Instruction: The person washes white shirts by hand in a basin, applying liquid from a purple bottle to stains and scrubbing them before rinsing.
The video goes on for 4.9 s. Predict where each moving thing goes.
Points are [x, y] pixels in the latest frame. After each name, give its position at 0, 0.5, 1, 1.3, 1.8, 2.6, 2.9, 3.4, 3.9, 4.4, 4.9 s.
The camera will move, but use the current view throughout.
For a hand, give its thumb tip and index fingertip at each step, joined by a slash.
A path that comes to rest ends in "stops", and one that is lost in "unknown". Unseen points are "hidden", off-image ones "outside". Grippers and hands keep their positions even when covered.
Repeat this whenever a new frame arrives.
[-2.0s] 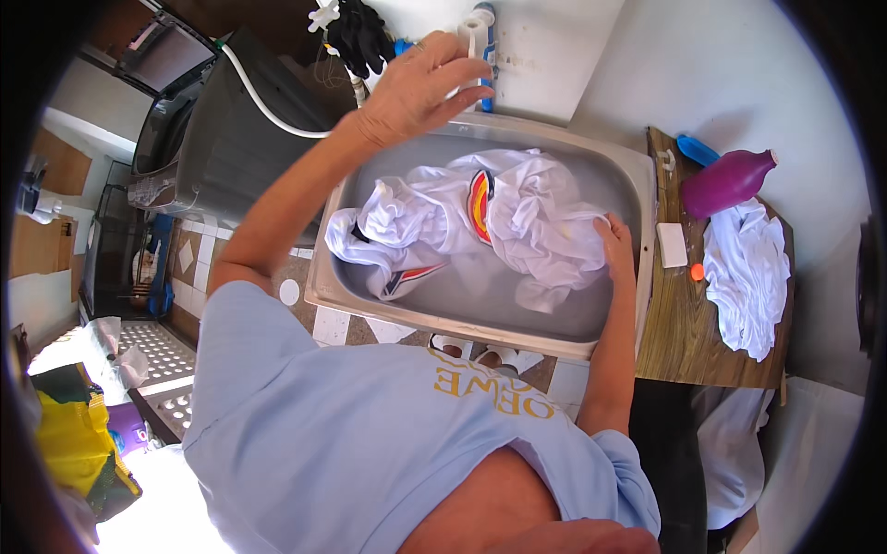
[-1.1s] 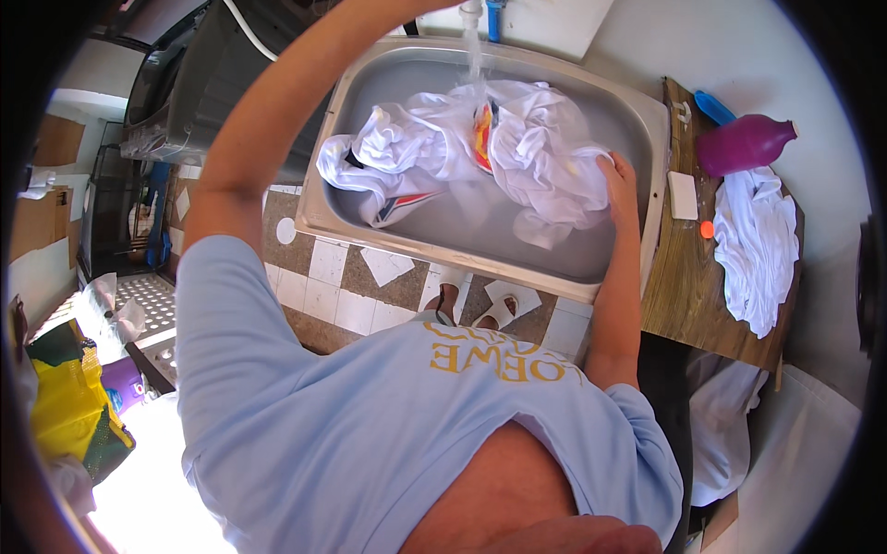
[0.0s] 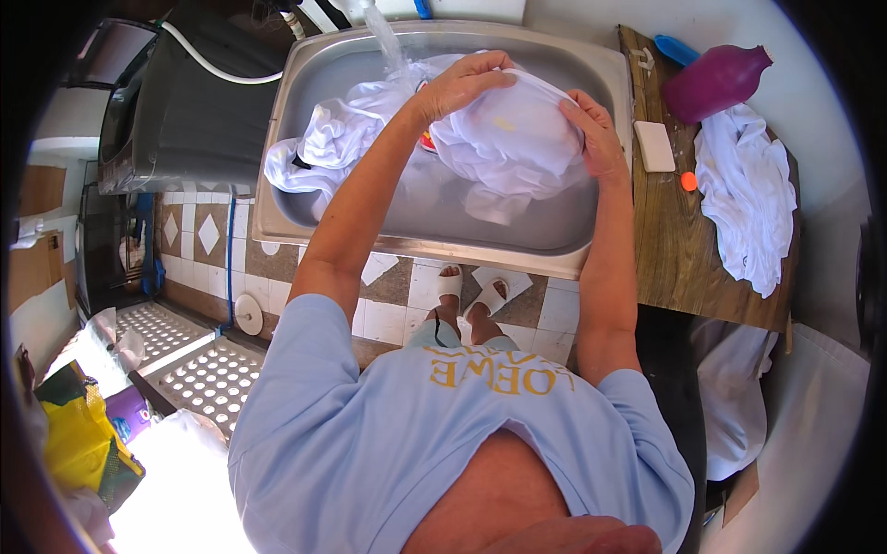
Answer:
purple bottle: [714, 83] [714, 83] [714, 83] [719, 86] [690, 54] [565, 102] [556, 103] [570, 100] [577, 97] [702, 74] [719, 80]
wet white logo shirt: [506, 136] [514, 140] [520, 144] [518, 143] [520, 149] [490, 137] [487, 140] [494, 140] [505, 138] [514, 131] [496, 136]
left hand: [515, 79]/[513, 86] [522, 88]/[527, 97] [514, 115]/[541, 129] [505, 112]/[530, 120] [511, 142]/[522, 137] [464, 144]/[474, 116] [466, 148]/[474, 114] [485, 145]/[486, 109] [476, 125]/[476, 92] [491, 109]/[494, 79] [447, 137]/[452, 111]
right hand: [564, 103]/[555, 103] [585, 123]/[580, 121] [667, 99]/[713, 107] [694, 70]/[760, 105] [666, 69]/[703, 36] [587, 126]/[562, 59] [583, 124]/[553, 62] [596, 113]/[546, 63] [594, 120]/[558, 60] [683, 71]/[721, 59] [610, 138]/[655, 86]

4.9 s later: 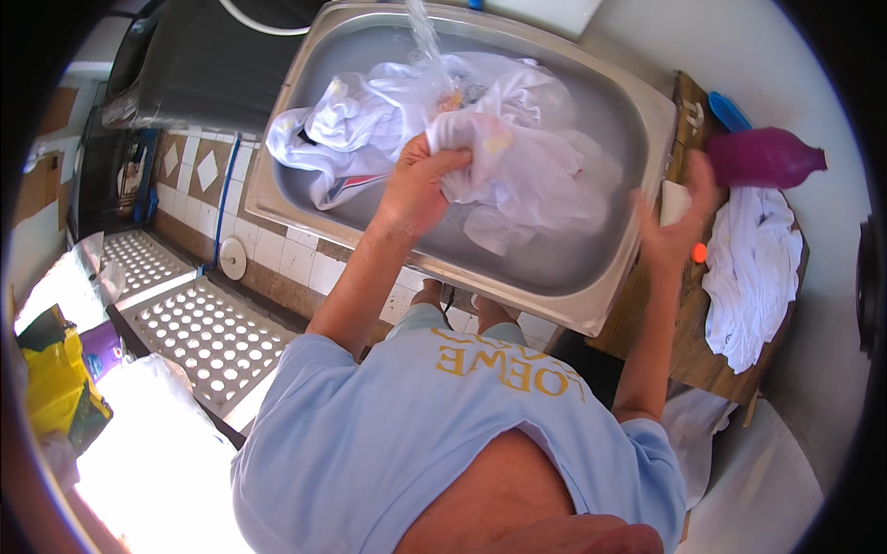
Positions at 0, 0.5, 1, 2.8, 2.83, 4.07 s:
wet white logo shirt: [520, 163] [583, 133] [436, 139] [429, 148] stops
white Dickies shirt with yellow stains: [753, 274] [753, 274] [753, 274] [753, 274] [753, 274] [770, 281]
left hand: [467, 155]/[480, 126] [434, 163]/[456, 123] [336, 140]/[345, 118] [316, 122]/[324, 103] [313, 93]/[317, 68] [558, 156]/[564, 122]
right hand: [637, 194]/[702, 158] [530, 131]/[535, 94] [446, 178]/[449, 135] outside outside [837, 308]/[840, 308]

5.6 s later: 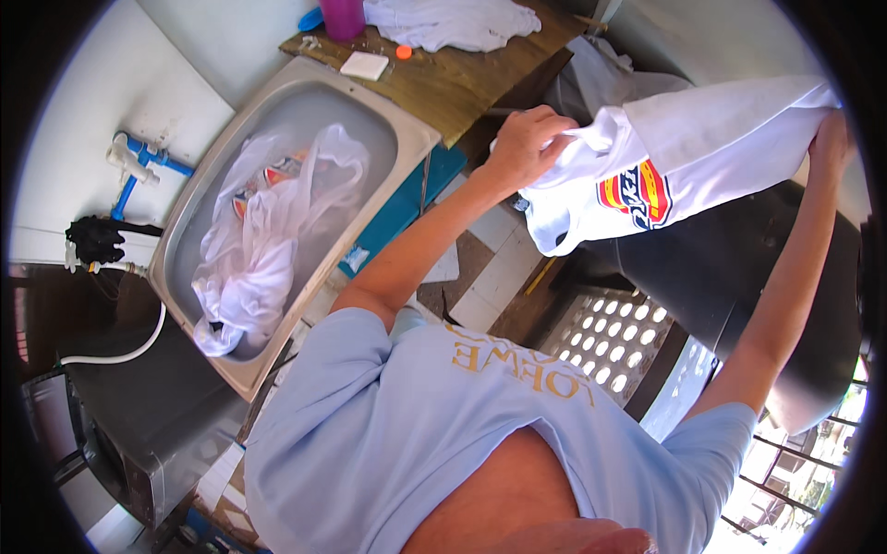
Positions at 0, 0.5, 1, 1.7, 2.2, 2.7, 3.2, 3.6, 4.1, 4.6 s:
white Dickies shirt with yellow stains: [658, 166] [531, 263] [507, 262] [395, 235] [408, 201] [438, 159] [436, 173] [435, 212] [491, 217] [557, 220]
thin white fabric strip: hidden hidden hidden [393, 13] outside outside [563, 74] [528, 147] hidden hidden
left hand: [567, 139]/[570, 129] [576, 244]/[598, 243] [520, 195]/[537, 182] [429, 255]/[447, 241] [404, 209]/[414, 195] [425, 169]/[433, 154] [428, 192]/[438, 180] [431, 203]/[441, 195] [498, 188]/[507, 177] [520, 195]/[526, 175]

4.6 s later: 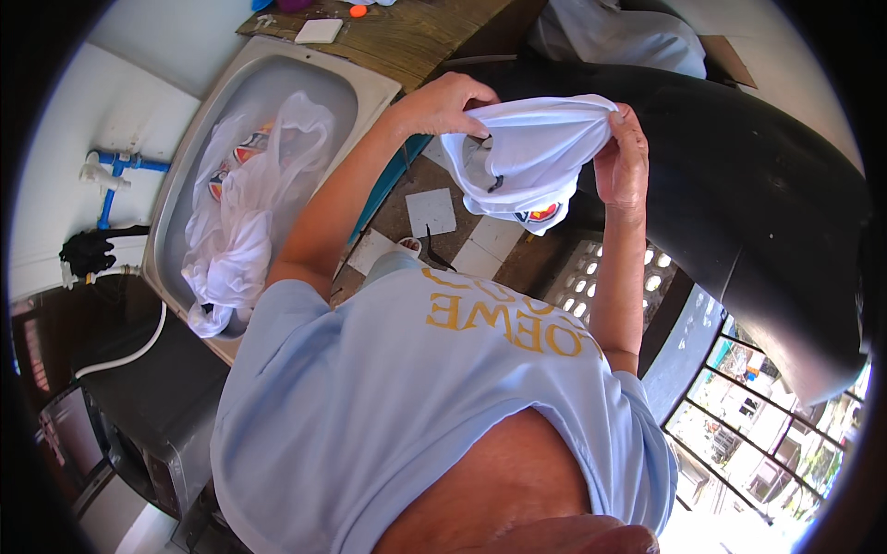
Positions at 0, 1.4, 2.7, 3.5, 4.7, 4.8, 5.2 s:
white Dickies shirt with yellow stains: [529, 159] [536, 160] [550, 115] [558, 109] [598, 139] [545, 150] [513, 179]
left hand: [488, 136]/[495, 114] [540, 36]/[547, 33] outside outside [444, 63]/[439, 34] [432, 171]/[439, 164] [478, 25]/[481, 22]
right hand: [616, 113]/[602, 109] [641, 186]/[648, 180] [745, 109]/[724, 94] [747, 117]/[733, 104] [702, 181]/[702, 174] [595, 221]/[596, 215] [661, 166]/[650, 156]

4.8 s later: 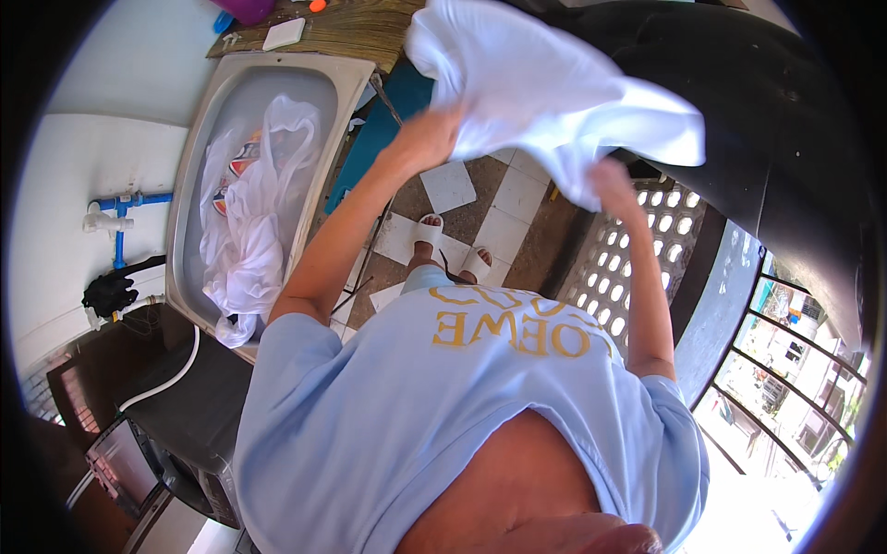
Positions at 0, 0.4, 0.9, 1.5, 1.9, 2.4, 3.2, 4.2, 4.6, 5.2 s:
white Dickies shirt with yellow stains: [541, 97] [513, 132] [525, 110] [506, 66] [512, 119] [539, 103] [531, 114] [502, 55] [546, 69] [552, 69]
left hand: [424, 138]/[430, 130] outside outside outside [584, 218]/[587, 201] [649, 230]/[648, 205] [587, 233]/[594, 210] [308, 14]/[305, 6] [469, 35]/[479, 2] [493, 80]/[528, 55]
right hand: [610, 164]/[610, 159] [667, 96]/[653, 88] [676, 63]/[665, 57] outside outside outside outside unknown

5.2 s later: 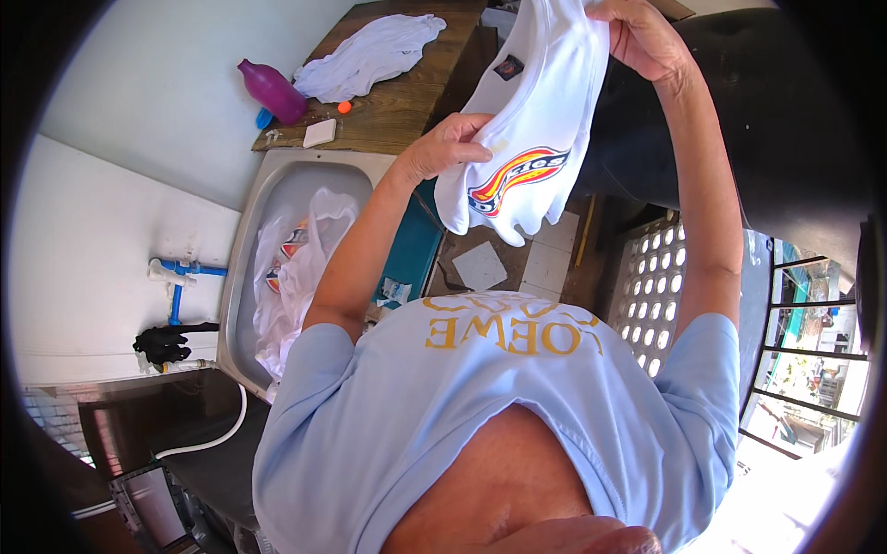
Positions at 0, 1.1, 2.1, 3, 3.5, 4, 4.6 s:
white Dickies shirt with yellow stains: [527, 138] [423, 191] [421, 209] [433, 188] [429, 184] [426, 164] [440, 154]
left hand: [488, 158]/[512, 131] [349, 150]/[377, 117] [339, 156]/[363, 133] [344, 158]/[364, 138] [334, 193]/[351, 153] [348, 147]/[376, 99] [372, 118]/[410, 61]
right hand: [591, 9]/outside [503, 148]/[470, 140] [489, 151]/[469, 155] [496, 80]/[487, 96] [474, 47]/[464, 61] [514, 51]/[498, 58] [544, 80]/[529, 84]

